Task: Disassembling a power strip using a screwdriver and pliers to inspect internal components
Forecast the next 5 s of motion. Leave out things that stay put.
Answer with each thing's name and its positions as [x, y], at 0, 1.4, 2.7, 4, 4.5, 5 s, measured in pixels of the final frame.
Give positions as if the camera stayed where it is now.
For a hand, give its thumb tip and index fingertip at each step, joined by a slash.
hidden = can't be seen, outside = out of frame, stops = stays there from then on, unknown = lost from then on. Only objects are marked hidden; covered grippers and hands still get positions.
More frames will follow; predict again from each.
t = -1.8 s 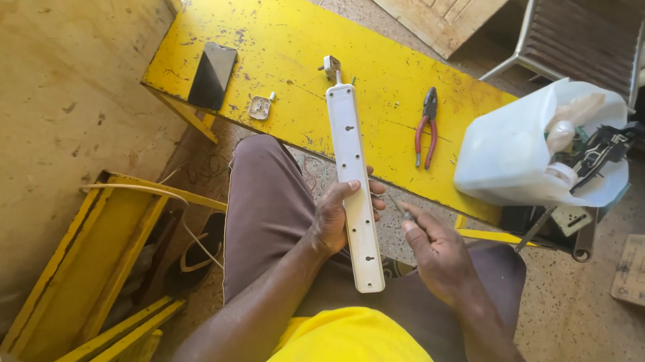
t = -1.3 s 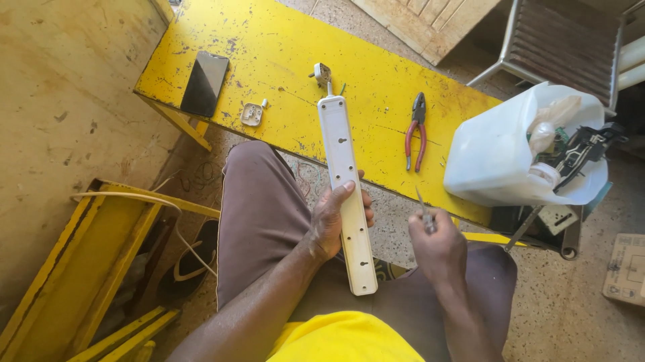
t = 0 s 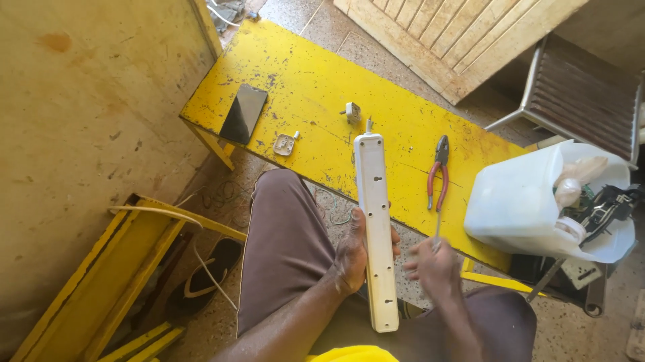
white power strip: [376, 231] [403, 296] [395, 278] [399, 279] [407, 295] [408, 298]
clear-handled screwdriver: [437, 239] [447, 249] [422, 230] [445, 257] [454, 288] [474, 302]
left hand: [352, 212]/[396, 220] [394, 255]/[401, 227] [382, 235]/[386, 226] [384, 232]/[392, 221] stops
right hand: [425, 240]/[415, 250] [412, 253]/[413, 252] [389, 238]/[389, 232] [420, 267]/[424, 261] [426, 294]/[428, 290] [446, 306]/[448, 303]

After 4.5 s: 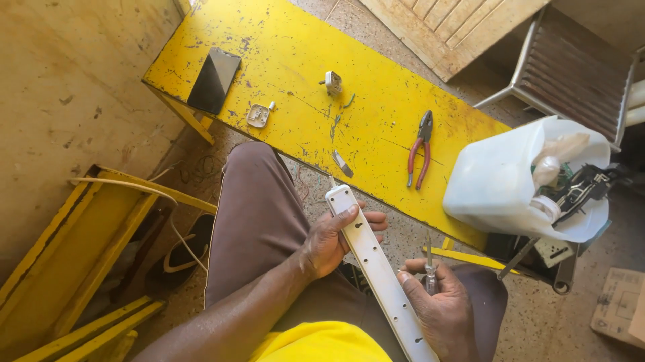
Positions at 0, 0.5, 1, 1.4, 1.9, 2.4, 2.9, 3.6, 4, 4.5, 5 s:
white power strip: [382, 276] [383, 279] [385, 280] [384, 279] [383, 280] [386, 286] [383, 285] [377, 284] [354, 264] [351, 264] [349, 262]
clear-handled screwdriver: [430, 269] [449, 283] [451, 292] [459, 297] [460, 300] [409, 255] [401, 253] [400, 251] [397, 252] [389, 251] [379, 244]
left hand: [357, 208]/[366, 206] [358, 208]/[367, 209] [359, 209]/[367, 209] [359, 208]/[368, 209] [358, 209]/[367, 211] [365, 216]/[375, 215] [363, 220]/[376, 219] [361, 224]/[379, 218] [336, 197]/[353, 206] stops
right hand: [401, 275]/[404, 271] [421, 287]/[424, 284] [424, 296]/[427, 292] [432, 299]/[435, 297] [434, 301]/[437, 298] [386, 263]/[389, 257] [384, 262]/[387, 258] [400, 256]/[388, 250] [403, 269]/[404, 263] [403, 265]/[409, 243] [386, 255]/[392, 236]

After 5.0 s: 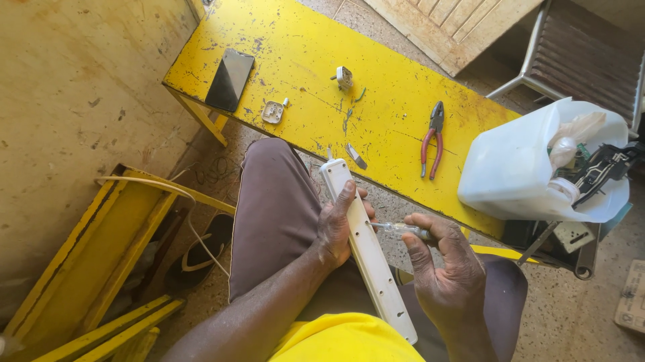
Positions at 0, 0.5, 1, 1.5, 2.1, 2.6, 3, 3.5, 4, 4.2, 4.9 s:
right hand: [407, 238]/[412, 220] [393, 231]/[410, 221] [384, 219]/[393, 202] [396, 223]/[400, 211] [391, 223]/[398, 213] [380, 228]/[392, 211] [380, 231]/[394, 217] [379, 219]/[404, 200] [383, 214]/[397, 213] [390, 220]/[387, 200] [389, 219]/[393, 197]

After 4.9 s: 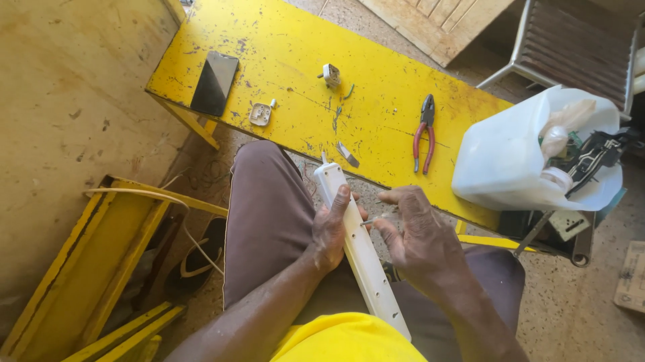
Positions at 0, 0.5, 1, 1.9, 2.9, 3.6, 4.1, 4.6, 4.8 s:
clear-handled screwdriver: [385, 218] [385, 223] [398, 227] [395, 240] [394, 231] [386, 228] stops
left hand: [344, 184]/[354, 196] [360, 193]/[360, 204] [364, 198]/[366, 196] [365, 199]/[368, 197] [362, 199]/[364, 205] [363, 197]/[366, 215] [360, 199]/[364, 217] [361, 199]/[367, 215] [363, 200]/[369, 214]
right hand: [380, 218]/[383, 196] [383, 215]/[382, 198] [392, 233]/[399, 219] [393, 249]/[397, 237] [390, 243]/[397, 229] [386, 228]/[396, 232] [384, 203]/[406, 236] [379, 220]/[396, 228] [381, 205]/[404, 232]

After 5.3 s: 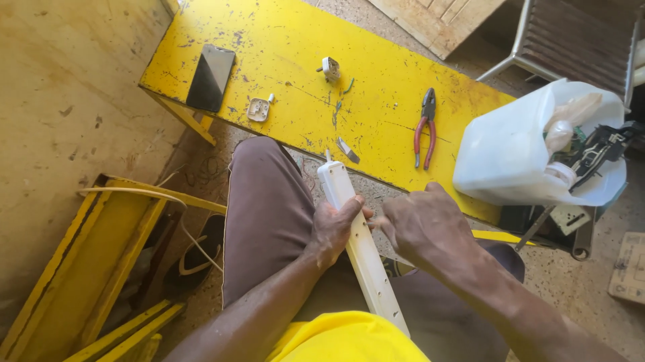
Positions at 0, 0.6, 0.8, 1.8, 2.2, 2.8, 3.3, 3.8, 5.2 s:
white power strip: [364, 251] [407, 253] [440, 240] [587, 225] [577, 229] stops
clear-handled screwdriver: [381, 222] [446, 249] [429, 284] hidden hidden [456, 233] [341, 142] [279, 123] [377, 180]
three-pin plug body: [331, 68] [331, 68] [331, 68] [331, 68] [331, 68] [336, 73] [302, 159] [283, 170] [324, 183]
square plug cover: [258, 110] [258, 110] [258, 110] [258, 110] [258, 110] [258, 110] [258, 110] [268, 113] [350, 181]
left hand: [361, 197]/[367, 210] [378, 188]/[375, 193] [406, 188]/[398, 191] [367, 205]/[365, 204] [340, 139]/[335, 122] [349, 79]/[338, 57] [309, 170]/[298, 143] [274, 175]/[279, 145] [317, 190]/[324, 158]
right hand: [375, 211]/[397, 232] [415, 250]/[431, 254] [394, 290]/[420, 261] [566, 193]/[559, 197] [549, 219]/[542, 220] [443, 226]/[434, 223] [330, 142]/[329, 146] [268, 131]/[270, 108] [362, 189]/[351, 184]

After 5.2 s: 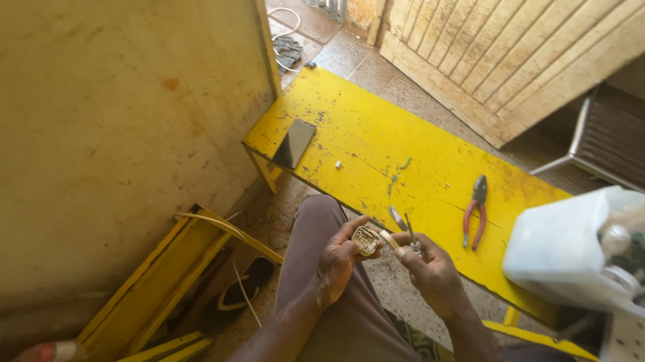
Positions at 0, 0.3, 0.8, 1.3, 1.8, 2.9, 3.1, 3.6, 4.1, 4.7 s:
clear-handled screwdriver: [415, 244] [441, 274] [446, 286] [439, 290] [435, 298] [400, 306] [431, 303] [450, 313] stops
three-pin plug body: [366, 240] [405, 280] [414, 292] [407, 292] [411, 290] [413, 289] [401, 281] [411, 274] [409, 280] [411, 283]
square plug cover: [390, 241] [418, 279] [418, 291] [411, 289] [412, 288] hidden hidden hidden hidden hidden
left hand: [360, 243]/[370, 218] [396, 280]/[409, 249] [406, 296]/[413, 259] [411, 295]/[420, 264] [413, 293]/[420, 262] [404, 271]/[411, 257] [396, 259]/[407, 256] [402, 241]/[408, 260] [404, 247]/[410, 262] [408, 250]/[413, 265]
right hand: [400, 250]/[391, 244] [432, 275]/[417, 276] [431, 283]/[421, 284] [419, 285]/[418, 275] [415, 294]/[419, 276] [388, 306]/[399, 292] [421, 307]/[421, 289] [441, 315]/[445, 304] [455, 314]/[458, 303] [455, 316]/[454, 303]

